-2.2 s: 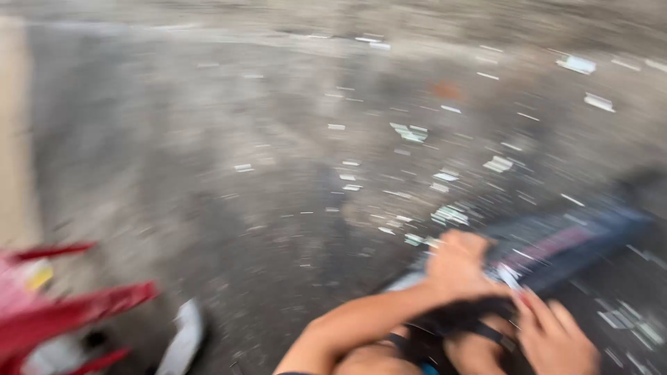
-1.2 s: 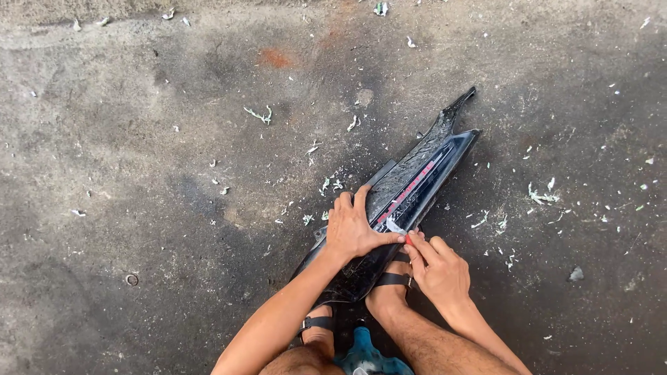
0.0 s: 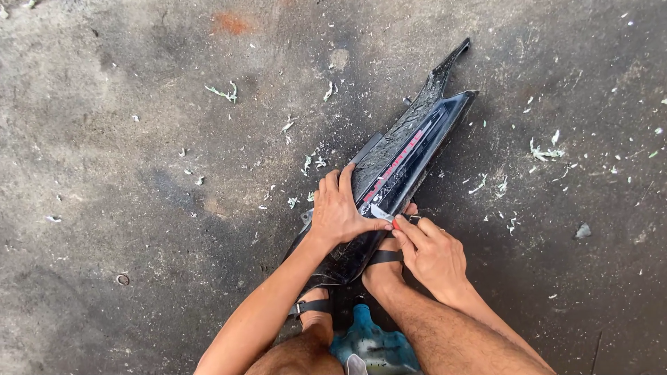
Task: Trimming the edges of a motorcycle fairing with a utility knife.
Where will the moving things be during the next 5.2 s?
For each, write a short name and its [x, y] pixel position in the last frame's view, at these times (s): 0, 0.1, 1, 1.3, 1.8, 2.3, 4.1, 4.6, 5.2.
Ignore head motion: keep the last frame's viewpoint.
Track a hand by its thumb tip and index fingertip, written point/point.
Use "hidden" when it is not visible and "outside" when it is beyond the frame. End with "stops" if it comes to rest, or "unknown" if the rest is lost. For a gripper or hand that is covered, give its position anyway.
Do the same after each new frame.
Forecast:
black motorcycle fairing with red stripe: [384, 177] [383, 176] [383, 183] [386, 182] [389, 183] [388, 178] [365, 129] [375, 139] [388, 152]
red utility knife: [396, 223] [398, 219] [400, 219] [394, 233] [392, 229] [398, 217] [384, 194] [391, 204] [399, 215]
left hand: [391, 227]/[350, 165] [393, 223]/[350, 165] [395, 221]/[351, 170] [384, 239]/[353, 168] [386, 235]/[355, 170] [390, 218]/[352, 173] [357, 194]/[328, 140] unknown
right hand: [397, 233]/[395, 221] [398, 230]/[397, 218] [400, 229]/[400, 217] [396, 241]/[393, 231] [396, 235]/[392, 225] [400, 221]/[398, 212] [376, 202]/[373, 192] unknown

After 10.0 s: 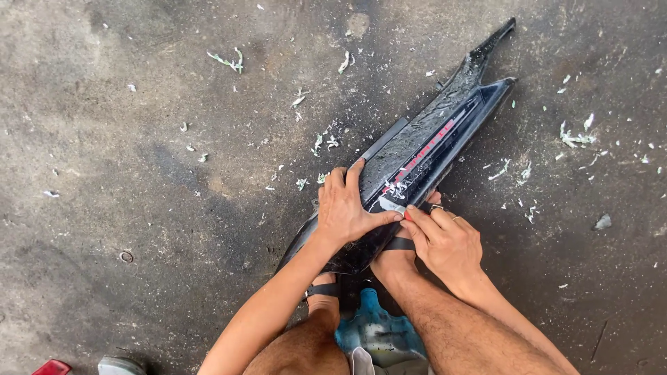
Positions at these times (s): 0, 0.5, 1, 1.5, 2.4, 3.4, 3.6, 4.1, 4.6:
red utility knife: [409, 216] [403, 220] [404, 216] [410, 207] [407, 198] stops
left hand: [399, 220]/[360, 160] [381, 234]/[362, 167] [385, 229]/[360, 166] [391, 220]/[357, 167] [391, 217]/[357, 169] [389, 216]/[357, 171] [388, 225]/[357, 170] [387, 222]/[349, 176] [389, 218]/[350, 177]
right hand: [405, 224]/[407, 211] [391, 231]/[394, 219] [393, 226]/[393, 216] [397, 218]/[401, 210] [395, 214]/[402, 203] stops

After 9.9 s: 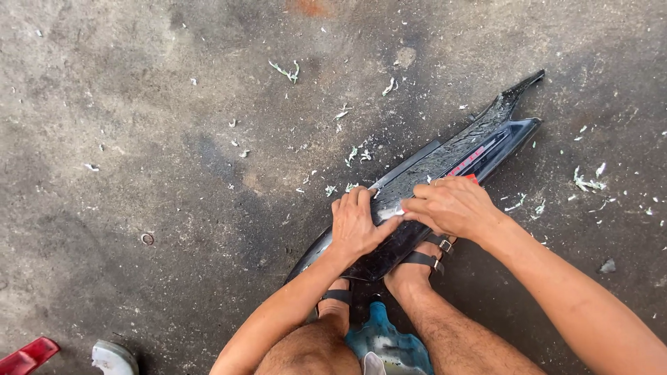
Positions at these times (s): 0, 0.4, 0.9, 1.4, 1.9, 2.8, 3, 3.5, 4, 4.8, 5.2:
black motorcycle fairing with red stripe: [420, 182] [419, 183] [415, 185] [415, 181] [412, 179] [412, 182] stops
red utility knife: [418, 200] [425, 226] [430, 208] [428, 206] [428, 204] [425, 218] [424, 208] [422, 208] [435, 180] [421, 207] [421, 205]
left hand: [401, 221]/[374, 191] [406, 234]/[376, 187] [405, 229]/[372, 178] [406, 224]/[374, 176] [409, 220]/[374, 176] [410, 233]/[375, 176] [407, 229]/[376, 179] [410, 226]/[377, 182] [402, 202]/[372, 189] [407, 227]/[377, 181] [408, 223]/[377, 183]
right hand: [406, 217]/[423, 208] [416, 236]/[427, 233] [416, 225]/[428, 216] [416, 220]/[429, 214] [417, 218]/[433, 213] [416, 228]/[419, 219] [411, 224]/[423, 216] [410, 224]/[427, 215] [420, 197]/[434, 194] [411, 221]/[422, 213] [411, 220]/[426, 211]

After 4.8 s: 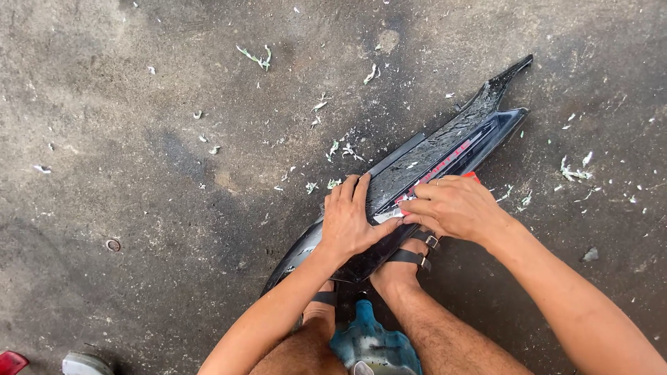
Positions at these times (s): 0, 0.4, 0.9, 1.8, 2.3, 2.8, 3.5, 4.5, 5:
left hand: [400, 223]/[367, 174] [401, 219]/[367, 177] [402, 216]/[365, 178] [405, 217]/[372, 169] [405, 214]/[371, 172] [409, 209]/[370, 174] [403, 221]/[377, 168] [407, 225]/[377, 167] [403, 220]/[376, 167]
right hand: [404, 219]/[416, 209] [405, 217]/[419, 206] [407, 213]/[420, 204] [410, 213]/[417, 202] [410, 212]/[418, 203] [419, 208]/[425, 201] [410, 215]/[418, 208] [416, 215]/[419, 206] [408, 216]/[420, 208]

